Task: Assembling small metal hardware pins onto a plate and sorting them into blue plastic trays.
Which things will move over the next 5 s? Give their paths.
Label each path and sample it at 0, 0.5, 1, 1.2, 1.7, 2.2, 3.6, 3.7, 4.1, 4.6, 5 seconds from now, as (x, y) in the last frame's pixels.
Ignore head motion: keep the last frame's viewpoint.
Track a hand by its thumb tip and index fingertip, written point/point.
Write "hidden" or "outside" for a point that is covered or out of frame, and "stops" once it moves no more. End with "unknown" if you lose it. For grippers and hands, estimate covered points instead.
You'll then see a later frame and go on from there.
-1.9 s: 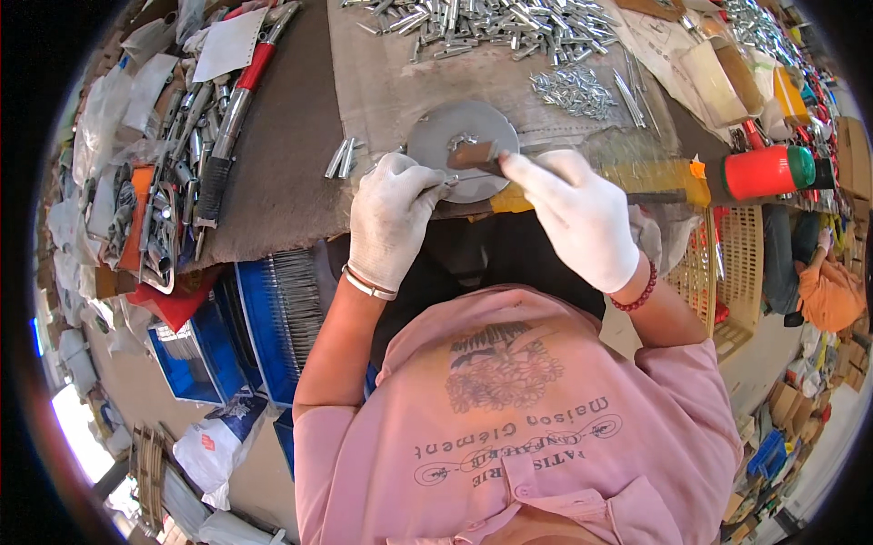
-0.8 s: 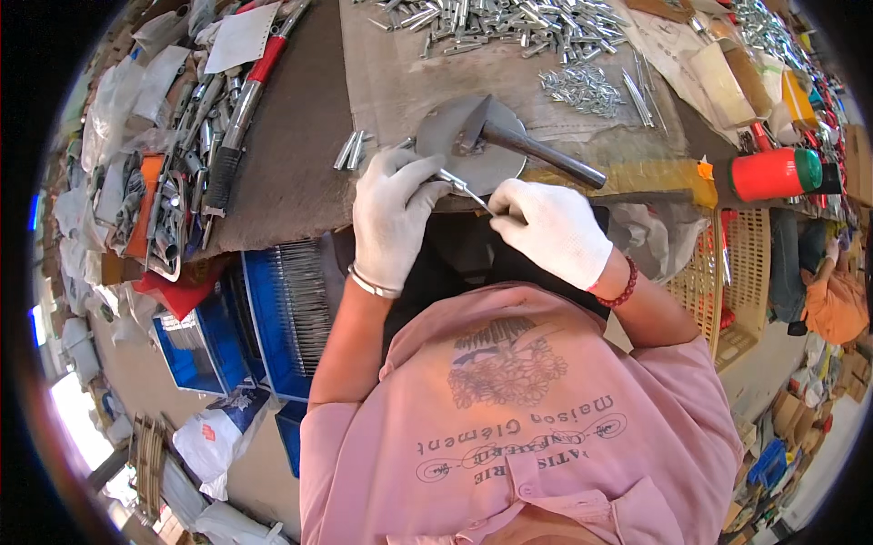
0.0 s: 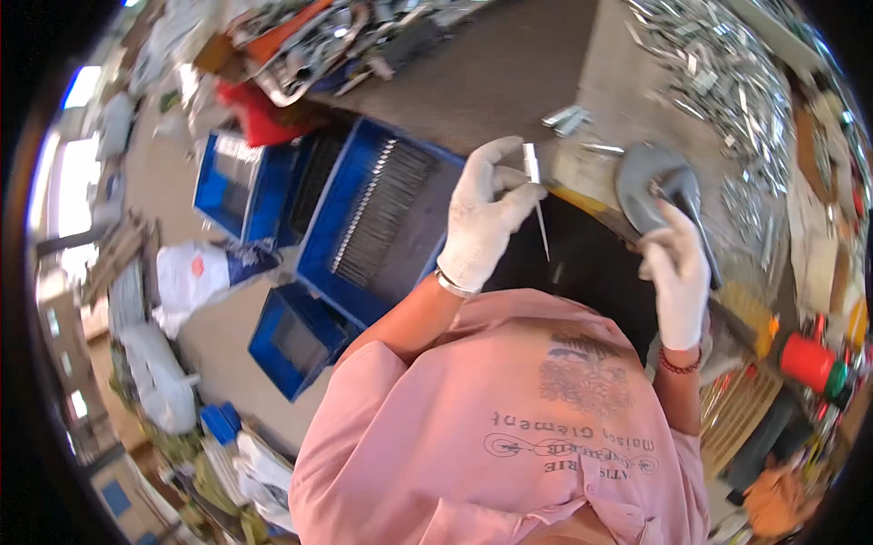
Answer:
short metal socket sleeve: (602, 149) (602, 149) (602, 149) (602, 149) (591, 143) (623, 197) (614, 205) (616, 204) (616, 205) (625, 206) (624, 206)
thin metal rod: hidden hidden hidden hidden hidden (680, 212) (644, 219) stops
left hand: (534, 196)/(512, 153) (376, 188)/(364, 186) (362, 153)/(355, 157) (413, 106)/(410, 100) (584, 147)/(585, 139) (622, 204)/(624, 195) (608, 206)/(617, 200) (608, 205)/(617, 198) (609, 206)/(617, 199) (615, 208)/(623, 202) (617, 209)/(622, 203)
right hand: (646, 249)/(652, 207) (669, 234)/(667, 198) (662, 244)/(661, 212) (648, 242)/(646, 217) (766, 247)/(766, 247) (702, 232)/(706, 227) (737, 231)/(742, 224) (756, 240)/(759, 235) (754, 233)/(757, 233) (657, 208)/(653, 165) (652, 205)/(638, 157)

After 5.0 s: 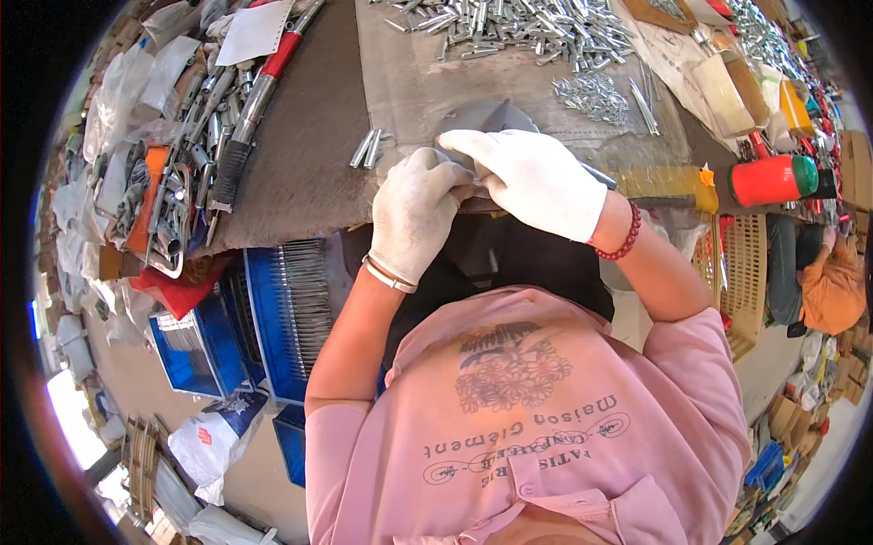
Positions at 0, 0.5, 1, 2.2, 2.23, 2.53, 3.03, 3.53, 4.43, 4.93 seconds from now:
small hammer with dark handle: (499, 120) (497, 132) (509, 178) (525, 132) stops
short metal socket sleeve: (474, 183) (474, 183) (467, 184) (469, 184) (471, 182) (468, 190) (323, 248) hidden hidden hidden
thin metal rod: (501, 178) (500, 178) hidden (498, 209) (498, 210) (487, 229) (368, 272) hidden hidden hidden
short metal socket sleeve: (362, 149) (362, 149) (362, 149) (362, 149) (362, 149) (362, 149) (362, 149) (362, 149) (362, 149) (381, 145)
left hand: (467, 190)/(466, 184) (468, 190)/(467, 181) (465, 186)/(463, 177) (454, 195)/(452, 170) (451, 193)/(450, 165) (456, 214)/(437, 178) (335, 262)/(316, 247) (304, 286)/(293, 289) (361, 155)/(354, 129) (375, 164)/(370, 141)
right hand: (491, 167)/(445, 138) (523, 164)/(506, 121) (559, 202)/(532, 174) (517, 226)/(519, 216) (514, 233)/(513, 221) (499, 258)/(493, 250) (537, 182)/(516, 151) (542, 175)/(524, 148) (558, 189)/(542, 176) (652, 81)/(654, 74)

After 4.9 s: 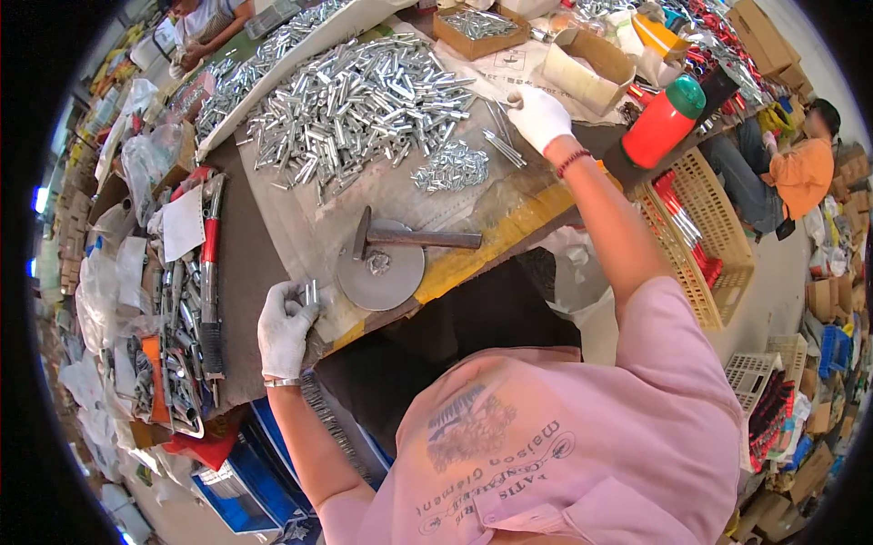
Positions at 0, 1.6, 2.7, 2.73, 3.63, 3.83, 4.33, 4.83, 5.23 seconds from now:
short metal socket sleeve: (306, 294) (374, 290) stops
thin metal rod: (502, 104) (397, 278) (405, 278) (405, 278) (412, 272) stops
left hand: (312, 308)/(301, 291) (374, 295)/(369, 288) (375, 306)/(371, 293) (375, 306)/(371, 293) (380, 299)/(376, 293) stops
right hand: (510, 110)/(511, 100) (426, 266)/(419, 266) (497, 156)/(498, 152) (499, 156)/(499, 153) (492, 154)/(494, 150) (430, 242)/(430, 237) (398, 278)/(394, 275) (401, 282)/(395, 278) (438, 241)/(413, 219)

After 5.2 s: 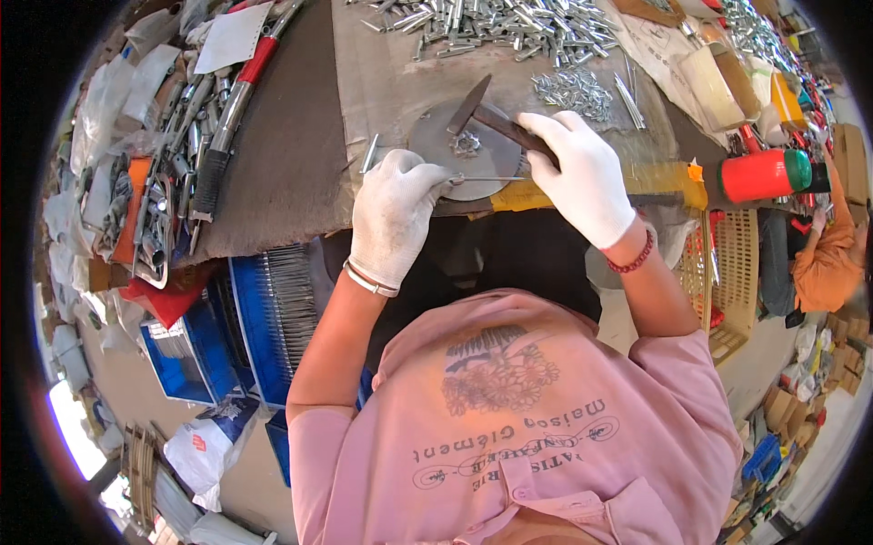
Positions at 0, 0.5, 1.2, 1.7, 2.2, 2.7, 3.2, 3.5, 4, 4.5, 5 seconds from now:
small hammer with dark handle: (510, 131) (495, 163) (514, 146) (507, 131) (507, 131) (491, 129) (513, 145) (476, 196) (479, 138) (509, 128) (509, 128)
short metal socket sleeve: (454, 178) (452, 174) (453, 172) (452, 177) (452, 180) (456, 174) (449, 168) (448, 185) (445, 183) (438, 185) (447, 180)
thin metal rod: (494, 178) (481, 174) (487, 167) (488, 170) (479, 181) (484, 169) (483, 161) (502, 171) (483, 190) (465, 209) (467, 218)
left hand: (445, 186)/(445, 176) (441, 183)/(441, 172) (441, 181)/(442, 169) (434, 185)/(456, 165) (427, 195)/(455, 176) (429, 192)/(453, 174) (438, 180)/(440, 172) (439, 191)/(437, 181) (436, 188)/(438, 182) (430, 197)/(428, 174) (434, 209)/(414, 168)
right hand: (538, 155)/(525, 119) (546, 196)/(515, 171) (558, 185)/(536, 145) (517, 171)/(518, 160) (504, 184)/(506, 175) (504, 151)/(505, 132) (539, 181)/(526, 142) (523, 212)/(496, 178) (507, 164)/(497, 144) (477, 229)/(480, 218) (475, 244)/(467, 238)

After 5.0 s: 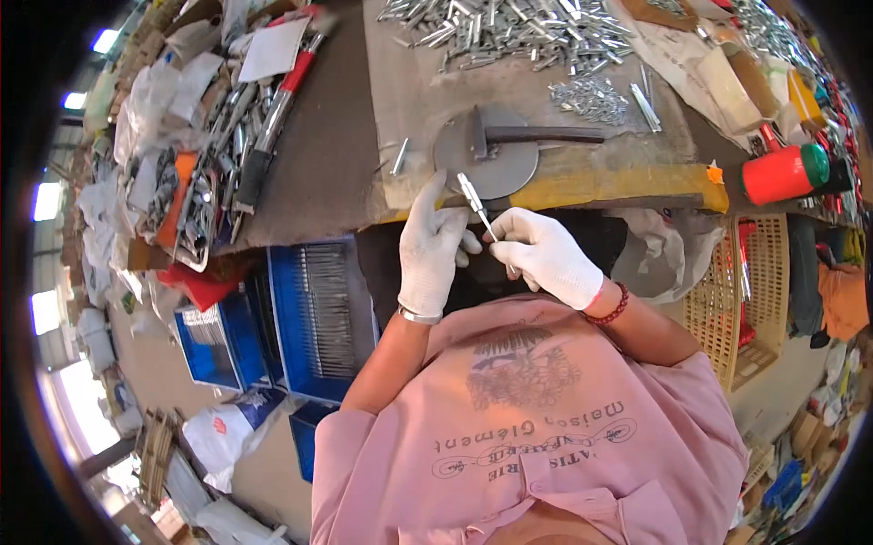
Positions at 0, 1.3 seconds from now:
left hand: (458, 218)/(440, 180) (321, 295)/(309, 299)
right hand: (495, 250)/(488, 245) (547, 188)/(531, 163)

